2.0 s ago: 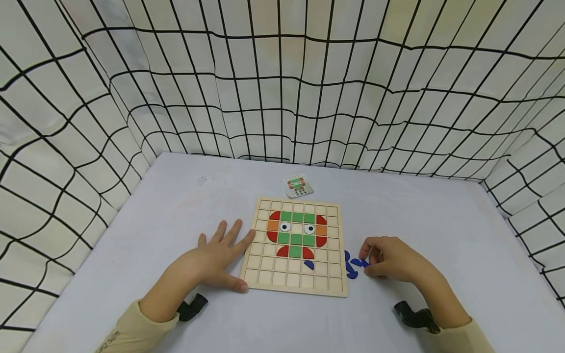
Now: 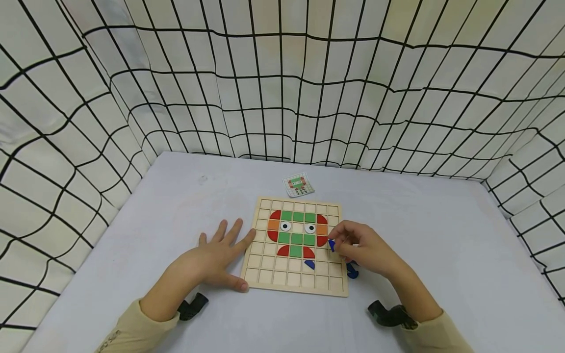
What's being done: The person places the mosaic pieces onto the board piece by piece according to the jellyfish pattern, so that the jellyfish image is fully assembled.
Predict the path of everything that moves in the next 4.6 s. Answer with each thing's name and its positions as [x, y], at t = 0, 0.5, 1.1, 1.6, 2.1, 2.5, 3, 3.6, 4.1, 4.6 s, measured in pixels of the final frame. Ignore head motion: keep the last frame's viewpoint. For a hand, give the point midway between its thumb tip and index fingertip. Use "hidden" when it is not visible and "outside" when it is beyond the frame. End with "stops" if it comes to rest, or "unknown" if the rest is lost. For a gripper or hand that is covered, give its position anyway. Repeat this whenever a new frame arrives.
blue half-circle mosaic piece: [332, 245] [321, 251] [310, 271] [311, 277] stops
right hand: [321, 243] [311, 249] [301, 268] [301, 276] [300, 278] [298, 279] [297, 278] [311, 259] [331, 244] [338, 243]

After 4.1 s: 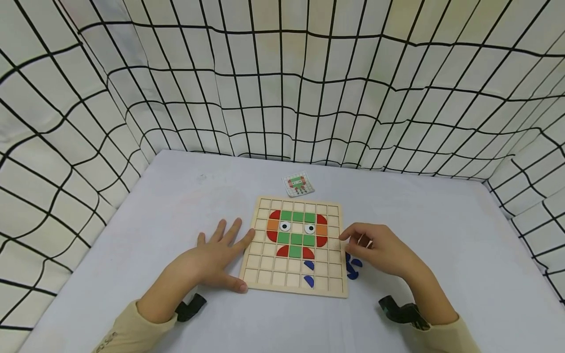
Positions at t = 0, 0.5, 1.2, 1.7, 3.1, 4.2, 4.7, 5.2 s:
blue half-circle mosaic piece: [357, 262] [357, 262] [357, 262] hidden [356, 243] [344, 242] [330, 231] [312, 238]
blue half-circle mosaic piece: [350, 268] [350, 268] [349, 265] [351, 248] stops
blue half-circle mosaic piece: [353, 276] [353, 276] [356, 263] [357, 255] stops
right hand: [331, 244] [338, 243] [334, 259] [345, 249] [343, 244] [329, 243] [317, 231] [299, 238]

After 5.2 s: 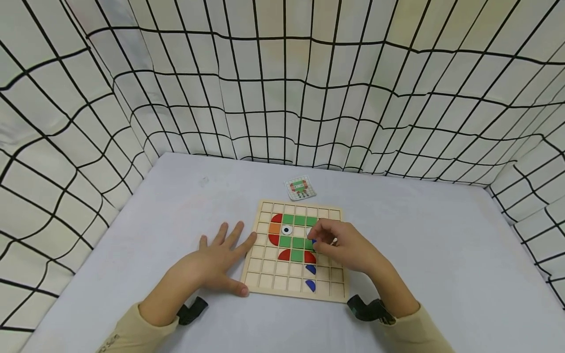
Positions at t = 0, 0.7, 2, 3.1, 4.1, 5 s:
blue half-circle mosaic piece: [314, 242] [298, 260] [294, 269] stops
right hand: [301, 242] [285, 262] [288, 274] [311, 240] [337, 241] [337, 246]

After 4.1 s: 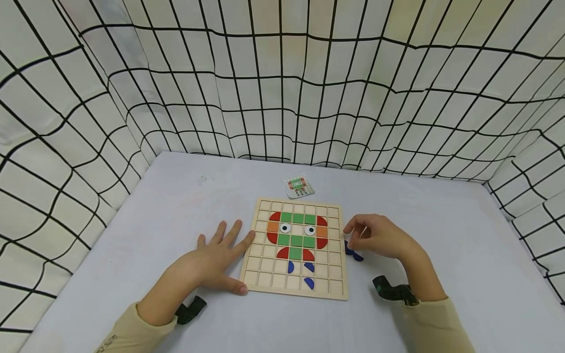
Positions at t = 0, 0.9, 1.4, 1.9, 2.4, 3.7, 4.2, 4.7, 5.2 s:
blue half-circle mosaic piece: [347, 244] [347, 245] [347, 243] [347, 243] [347, 243] [315, 248] [307, 257] [305, 257] [293, 273]
right hand: [336, 239] [336, 244] [336, 243] [336, 243] [336, 244] [303, 250] [295, 258] [294, 260] [282, 274]

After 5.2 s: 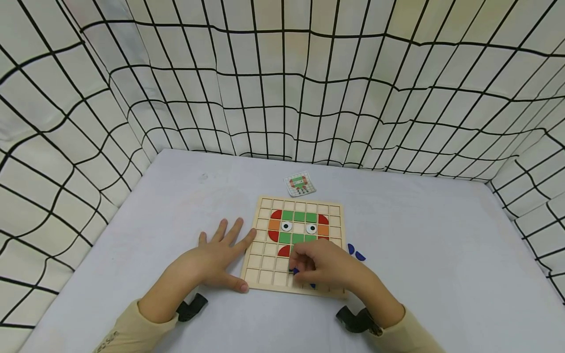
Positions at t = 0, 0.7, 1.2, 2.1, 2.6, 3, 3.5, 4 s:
right hand: [284, 273] [279, 280] [279, 279] [285, 284] [284, 284] [287, 270] [310, 242] [327, 234]

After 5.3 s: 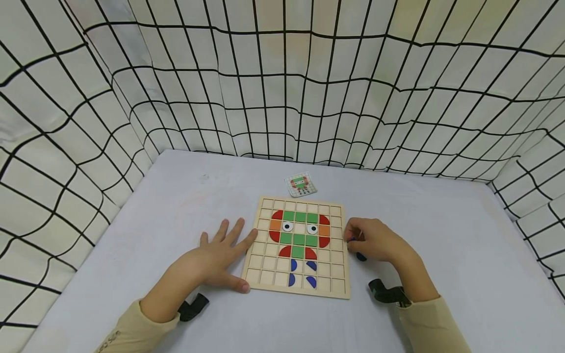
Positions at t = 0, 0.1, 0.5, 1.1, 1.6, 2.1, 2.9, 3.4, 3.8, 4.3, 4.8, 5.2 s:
blue half-circle mosaic piece: [352, 241] [351, 237] [343, 238] [336, 240] [328, 244] [316, 248] [302, 259] [294, 266] [287, 262] [284, 262] [279, 266] [280, 264]
right hand: [336, 242] [335, 240] [330, 241] [322, 241] [314, 245] [304, 250] [293, 260] [285, 265] [277, 261] [273, 260] [269, 265] [270, 261]

